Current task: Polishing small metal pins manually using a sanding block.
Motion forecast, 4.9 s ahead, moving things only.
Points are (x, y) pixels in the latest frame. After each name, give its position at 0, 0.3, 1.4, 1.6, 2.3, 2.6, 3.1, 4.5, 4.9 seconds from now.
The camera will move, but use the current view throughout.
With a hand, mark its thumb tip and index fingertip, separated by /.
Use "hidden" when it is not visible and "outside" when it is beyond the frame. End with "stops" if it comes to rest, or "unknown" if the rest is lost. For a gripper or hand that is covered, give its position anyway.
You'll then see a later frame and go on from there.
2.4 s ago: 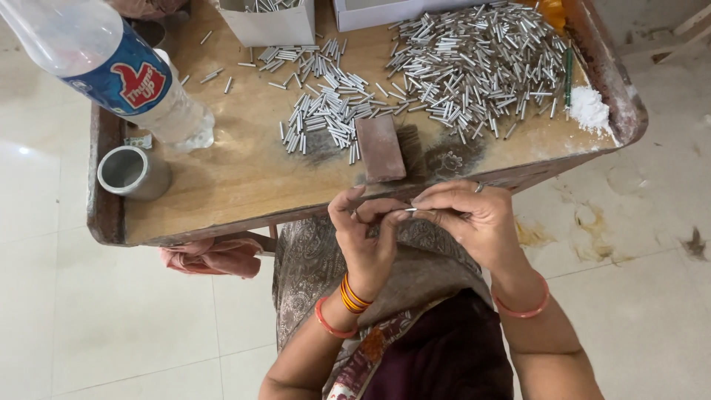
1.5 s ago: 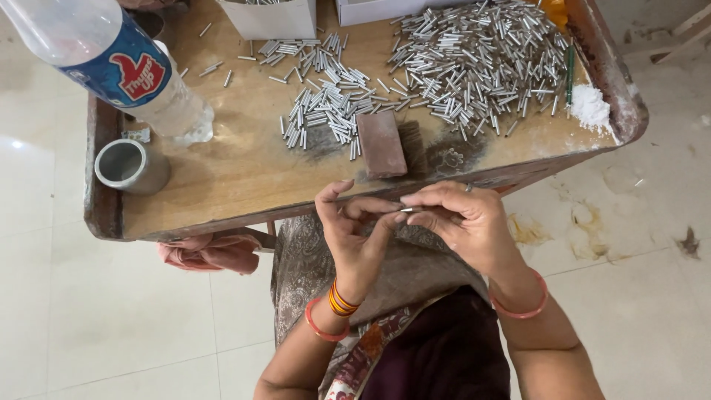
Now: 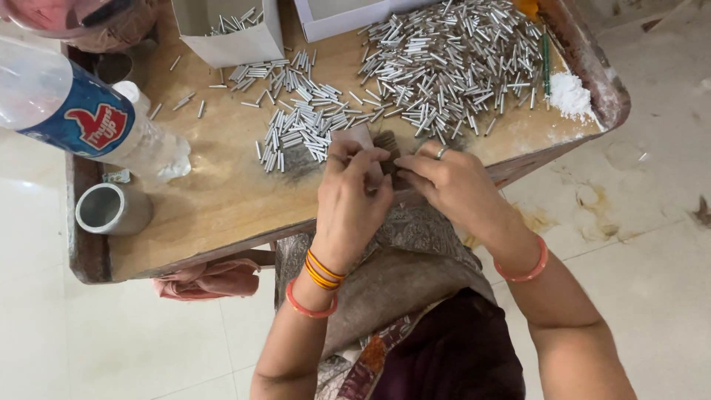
small silver metal pin: hidden hidden hidden hidden hidden hidden (393, 211) (390, 228) (385, 235)
left hand: (378, 175)/(379, 151) (393, 174)/(387, 151) (391, 213)/(380, 190) (416, 218)/(385, 174) (350, 205)/(342, 192) (297, 147)/(291, 144) (385, 216)/(385, 208) (378, 228)/(338, 214) (384, 237)/(334, 214)
right hand: (405, 177)/(400, 161) (402, 172)/(398, 158) (432, 199)/(437, 192) (425, 220)/(430, 214) (419, 192)/(416, 192) (426, 162)/(426, 161) (419, 207)/(415, 205) (396, 236)/(396, 223) (395, 240)/(394, 230)

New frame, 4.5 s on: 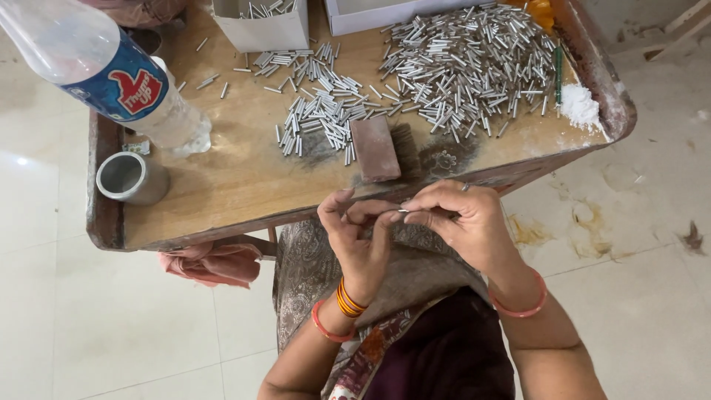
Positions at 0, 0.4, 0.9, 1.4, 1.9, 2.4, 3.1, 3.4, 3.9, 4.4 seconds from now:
small silver metal pin: (403, 211) (399, 217) (396, 220) (392, 214) (422, 210) hidden hidden hidden hidden hidden
left hand: (390, 212)/(353, 195) (397, 220)/(351, 194) (393, 221)/(349, 197) (382, 216)/(341, 191) (388, 214)/(367, 186) (371, 200)/(348, 190) (379, 178)/(365, 164) (409, 180)/(408, 96) (409, 178)/(402, 90) (393, 168)/(394, 109)
right hand: (409, 219)/(410, 205) (409, 222)/(409, 211) (407, 226)/(405, 212) (408, 245)/(427, 185) (428, 212)/(431, 209) (442, 149)/(442, 154) (408, 164)/(394, 130) (425, 139)/(417, 109) (452, 107)/(429, 70) (429, 141)/(423, 130)

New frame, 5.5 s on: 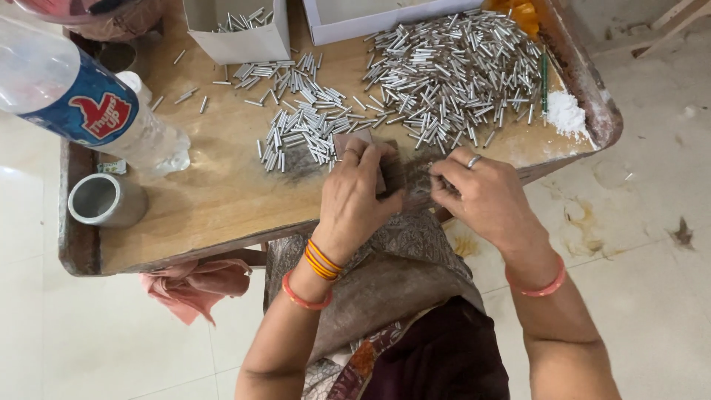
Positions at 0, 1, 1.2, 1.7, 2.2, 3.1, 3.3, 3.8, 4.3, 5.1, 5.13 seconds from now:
small silver metal pin: hidden hidden hidden hidden (390, 214) (393, 228) (389, 230) (385, 233) hidden hidden hidden
left hand: (394, 186)/(387, 152) (395, 221)/(366, 190) (390, 230)/(374, 198) (299, 151)/(292, 144) (379, 222)/(377, 212) (380, 227)/(343, 214) (377, 227)/(340, 214) (382, 236)/(335, 209) (389, 209)/(343, 170) (393, 180)/(389, 155) (393, 179)/(388, 156)
right hand: (435, 182)/(437, 173) (403, 247)/(411, 218) (403, 239)/(404, 227) (432, 170)/(432, 168) (413, 212)/(411, 210) (403, 236)/(400, 221) (398, 237)/(397, 224) (395, 240)/(393, 230) (427, 162)/(456, 118) (404, 175)/(398, 167) (404, 176)/(398, 165)

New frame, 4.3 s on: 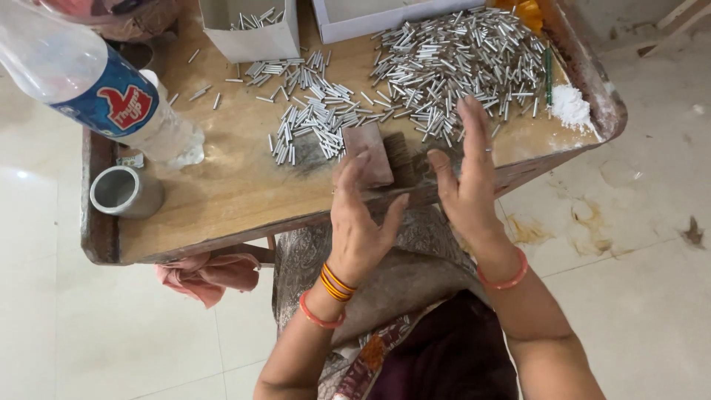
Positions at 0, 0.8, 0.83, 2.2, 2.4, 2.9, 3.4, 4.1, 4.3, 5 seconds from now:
left hand: (395, 191)/(352, 152) (399, 166)/(395, 142) (399, 165)/(395, 142) (416, 211)/(387, 170) (404, 206)/(374, 173) (384, 216)/(370, 196) (300, 150)/(291, 153) (396, 221)/(353, 192) (392, 220)/(351, 200) (386, 226)/(340, 202)
right hand: (433, 146)/(460, 103) (410, 162)/(405, 153) (409, 163)/(404, 152) (422, 211)/(425, 199) (409, 223)/(420, 201) (418, 203)/(414, 202) (437, 158)/(438, 156) (412, 213)/(412, 208) (412, 211)/(415, 208) (402, 224)/(401, 211)

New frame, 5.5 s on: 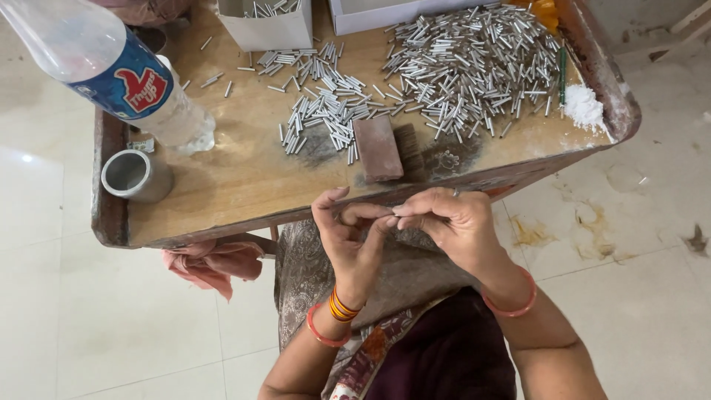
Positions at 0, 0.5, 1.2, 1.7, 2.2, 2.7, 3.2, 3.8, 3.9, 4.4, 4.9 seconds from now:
left hand: (388, 217)/(347, 190) (411, 182)/(394, 133) (400, 172)/(409, 146) (411, 166)/(409, 153) (413, 174)/(403, 132) (423, 195)/(396, 157) (393, 192)/(352, 172) (399, 210)/(385, 185) (370, 184)/(364, 177) (332, 157)/(332, 150) (402, 208)/(365, 178)
right hand: (406, 219)/(402, 210) (445, 145)/(465, 103) (425, 171)/(416, 155) (418, 170)/(423, 154) (448, 175)/(449, 154) (435, 201)/(439, 195) (435, 227)/(439, 205) (413, 208)/(411, 201) (429, 184)/(428, 182) (436, 169)/(435, 164) (420, 199)/(419, 197)

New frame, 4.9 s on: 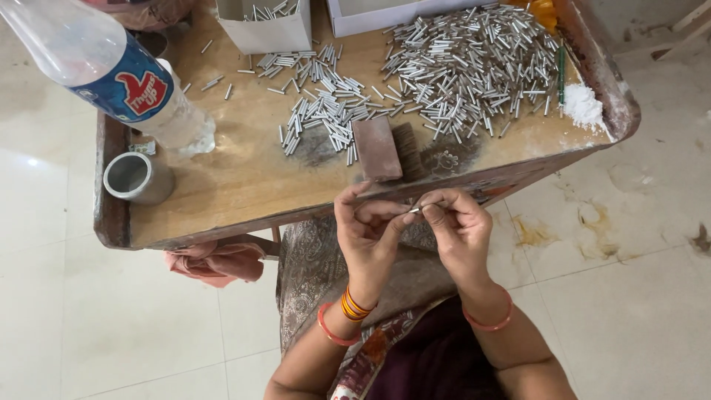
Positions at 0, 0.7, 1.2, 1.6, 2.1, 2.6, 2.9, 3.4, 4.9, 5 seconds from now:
small silver metal pin: (414, 210) (405, 211) (402, 215) (399, 209) hidden hidden hidden hidden hidden hidden
left hand: (408, 215)/(371, 185) (395, 212)/(359, 197) (394, 216)/(356, 195) (395, 215)/(404, 204) (407, 217)/(411, 216) (405, 207)/(405, 217) (400, 208)/(403, 218) (383, 216)/(380, 207) (371, 201)/(358, 196) (375, 196)/(362, 189)
right hand: (427, 207)/(426, 204) (414, 215)/(414, 203) (413, 217)/(412, 209) (425, 207)/(422, 189) (416, 211)/(417, 208) (425, 213)/(424, 207) (436, 199)/(437, 201) (437, 181)/(443, 183) (418, 190)/(432, 143) (407, 194)/(410, 156)

